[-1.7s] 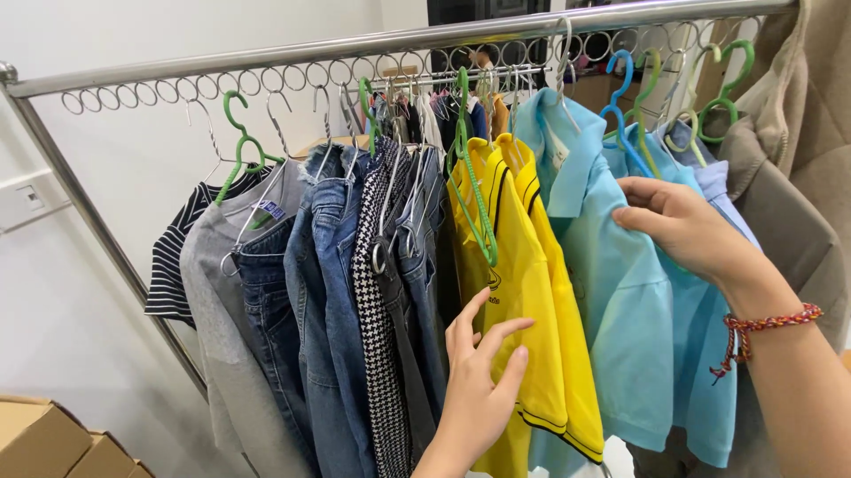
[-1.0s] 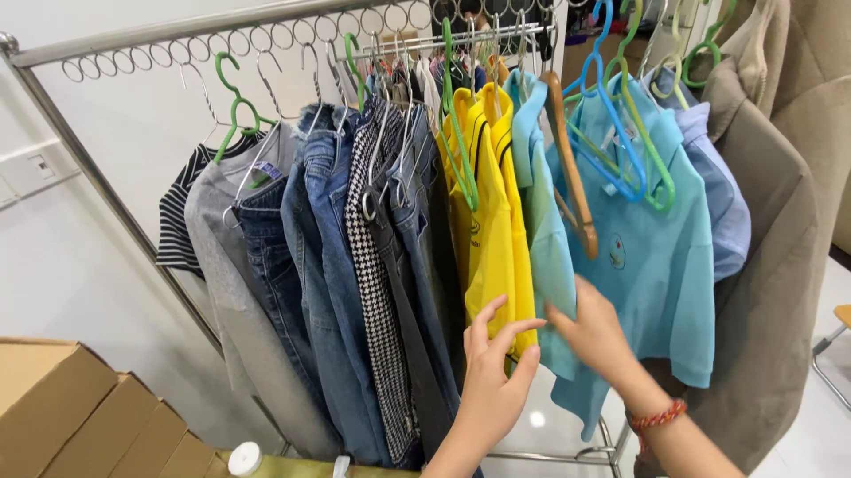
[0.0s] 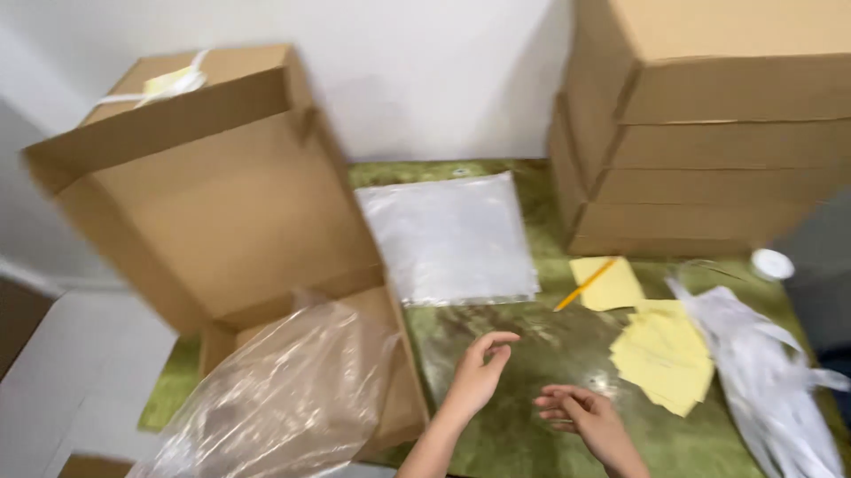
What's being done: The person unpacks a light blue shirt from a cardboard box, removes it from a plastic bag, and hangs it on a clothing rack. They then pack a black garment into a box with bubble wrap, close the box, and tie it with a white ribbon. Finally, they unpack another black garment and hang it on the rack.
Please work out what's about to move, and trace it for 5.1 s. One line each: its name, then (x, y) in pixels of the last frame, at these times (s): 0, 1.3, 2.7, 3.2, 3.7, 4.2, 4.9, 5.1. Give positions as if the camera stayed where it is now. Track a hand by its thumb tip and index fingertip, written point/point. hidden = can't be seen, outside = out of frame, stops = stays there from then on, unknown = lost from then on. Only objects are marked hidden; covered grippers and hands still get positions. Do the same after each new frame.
clear plastic zip bag: (279, 398) (285, 396) (316, 339) (283, 379) (331, 387) (279, 392) (338, 348) (342, 340)
plain cardboard mailer box: (259, 279) (259, 279) (275, 252) (280, 273) stops
stack of clear plastic bags: (452, 242) (452, 242) (450, 201) (458, 206) stops
left hand: (506, 347)/(519, 340) (290, 317)/(278, 296) (408, 332)/(399, 285) (398, 316)/(392, 298) outside (177, 406)/(164, 387) (300, 285)/(296, 299) (313, 275)/(311, 287)
right hand: (558, 394)/(542, 391) (403, 322)/(407, 309) (533, 219)/(539, 213) (418, 282)/(407, 274) (328, 277)/(342, 282) (279, 292)/(286, 307) (432, 231)/(420, 229) (439, 214)/(430, 225)

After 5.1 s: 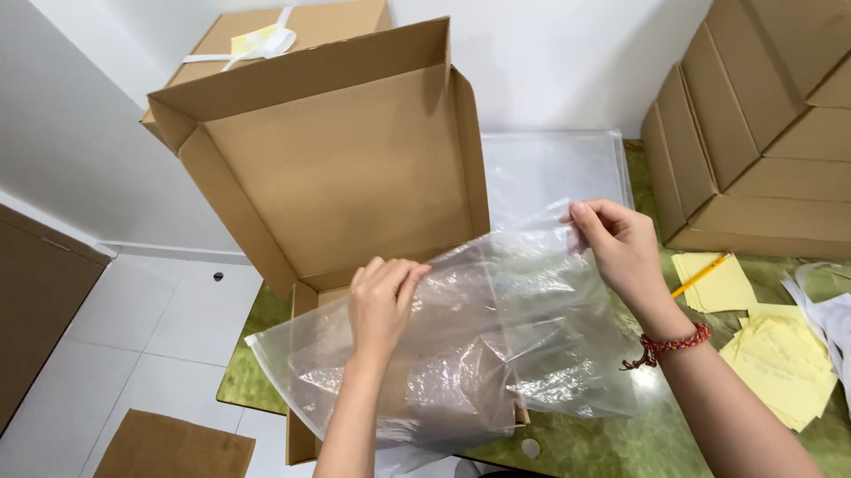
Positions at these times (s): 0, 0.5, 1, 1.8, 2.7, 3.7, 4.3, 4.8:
clear plastic zip bag: (452, 339) (423, 336) (421, 330) (470, 316) (525, 292) (545, 323) (556, 343) (631, 378)
left hand: (427, 268)/(422, 280) (413, 274)/(385, 257) (479, 395)/(493, 328) (411, 421)/(415, 408) (383, 382)/(379, 383) (491, 360)/(495, 365) (413, 313)/(418, 316) (590, 355)/(576, 320)
right hand: (574, 207)/(562, 218) (571, 326)/(565, 339) (587, 274)/(587, 295) (597, 261)/(622, 228) (650, 275)/(645, 274) (511, 351)/(508, 349) (708, 333)/(710, 335) (697, 354)/(675, 342)

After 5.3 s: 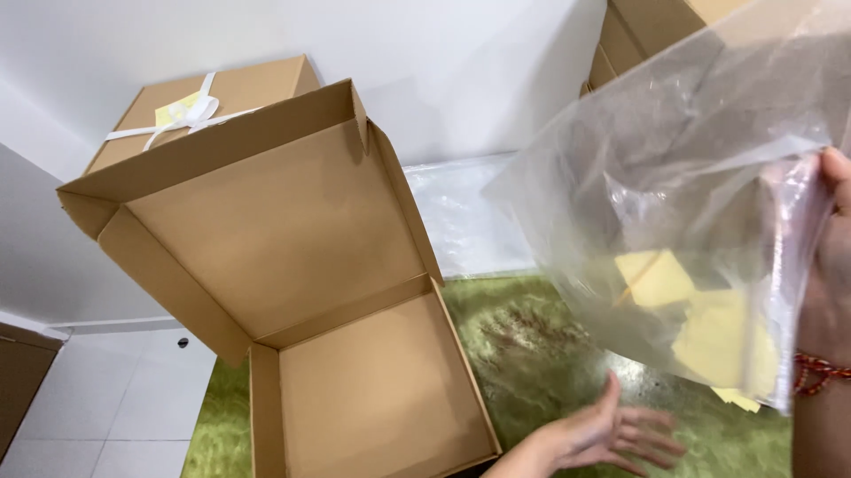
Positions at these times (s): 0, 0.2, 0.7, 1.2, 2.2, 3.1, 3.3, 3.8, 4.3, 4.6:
clear plastic zip bag: (672, 212) (665, 177) (581, 193) (531, 277) (495, 227) (481, 208) (476, 223) stops
plain cardboard mailer box: (326, 305) (326, 305) (326, 305) (326, 305) (326, 305) (326, 305) (326, 305) (340, 319) (340, 325) (341, 341)
left hand: (608, 364)/(671, 426) (538, 290)/(560, 283) (470, 204)/(422, 202) (459, 311)/(450, 300) (480, 281)/(486, 280) (457, 295)/(471, 286) (350, 388)/(363, 375) outside outside outside
right hand: (823, 147)/(811, 174) (796, 116)/(771, 123) (626, 200)/(630, 193) (581, 274)/(584, 279) (574, 248)/(582, 215) (541, 238)/(542, 218) (467, 215)/(466, 195) (381, 199)/(377, 192) (378, 239)/(373, 215) (394, 269)/(403, 225)

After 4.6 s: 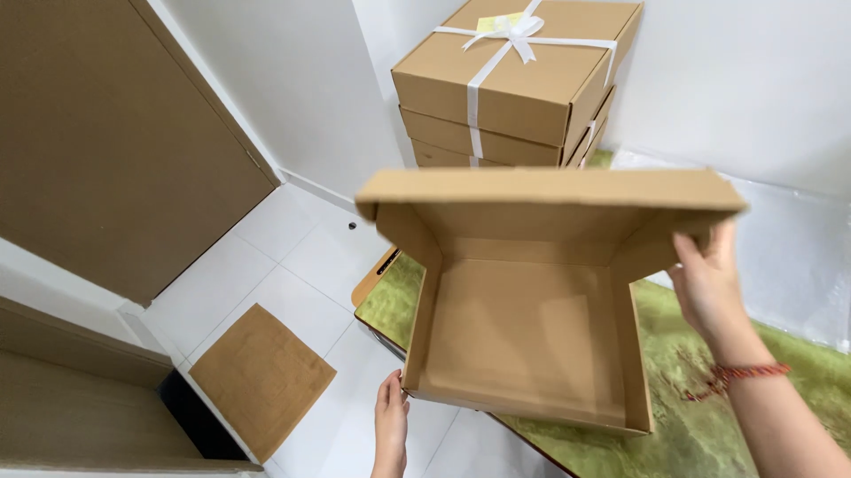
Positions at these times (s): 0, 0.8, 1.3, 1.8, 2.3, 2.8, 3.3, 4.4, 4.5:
plain cardboard mailer box: (532, 279) (517, 338) (527, 342) (525, 350) (529, 344) (579, 325) (568, 318) (582, 333) (591, 334)
left hand: (392, 379)/(400, 371) (347, 368)/(364, 347) (383, 380)/(396, 374) (405, 392)/(396, 399) (381, 372)/(395, 363) (365, 324)/(388, 310) (430, 316)/(388, 280) (418, 313)/(410, 268) (430, 318)/(418, 271)
right hand: (675, 230)/(711, 193) (658, 409)/(648, 379) (673, 413)/(654, 396) (649, 436)/(652, 415) (674, 396)/(666, 381) (817, 349)/(769, 314) (739, 321)/(770, 275) (761, 348)/(759, 291) (786, 353)/(765, 323)

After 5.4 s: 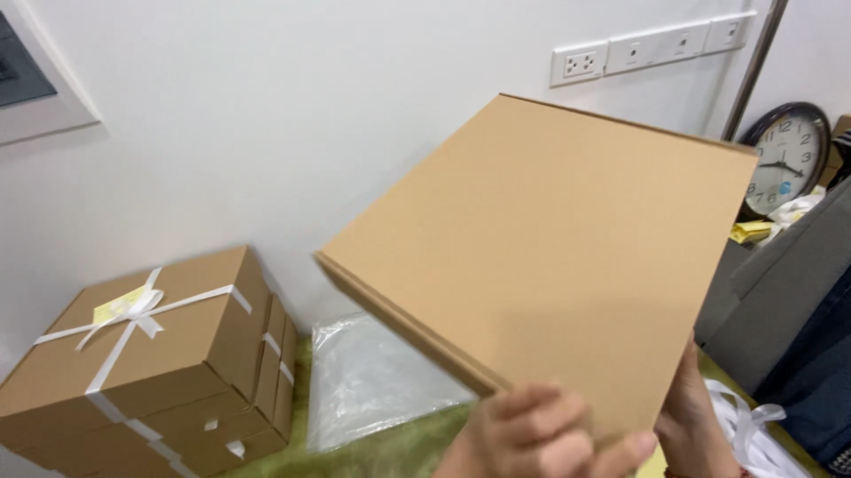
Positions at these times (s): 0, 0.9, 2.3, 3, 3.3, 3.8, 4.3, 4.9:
plain cardboard mailer box: (558, 259) (607, 136) hidden hidden hidden hidden hidden hidden
cardboard box with crossed white ribbon: (140, 329) (140, 329) (140, 329) (151, 333) (142, 338) outside outside outside
left hand: (629, 437)/(648, 448) (540, 208)/(499, 185) outside outside outside outside outside outside
right hand: (645, 315)/(615, 285) (628, 222)/(664, 182) (290, 407)/(288, 405) (200, 338)/(227, 357) (186, 359)/(205, 357) (258, 461)/(258, 450) outside outside

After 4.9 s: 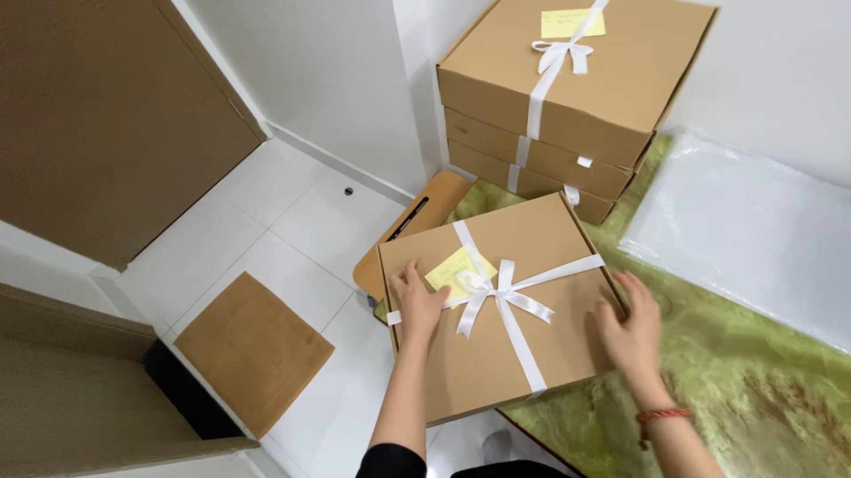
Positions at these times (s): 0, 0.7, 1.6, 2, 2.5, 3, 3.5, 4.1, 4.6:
yellow handwritten note: (459, 274) (460, 273) (506, 250) (759, 371) outside outside outside hidden hidden
left hand: (450, 292)/(416, 263) (448, 293)/(432, 279) (490, 272)/(487, 261) (728, 366)/(725, 360) outside/(843, 459) outside/(850, 440) (699, 314)/(698, 308) (475, 320)/(468, 306) (473, 316)/(472, 317)
right hand: (599, 303)/(615, 271) (563, 309)/(570, 290) (599, 299)/(586, 290) (768, 399)/(756, 385) outside outside outside (538, 314)/(542, 301) (535, 314)/(538, 311)

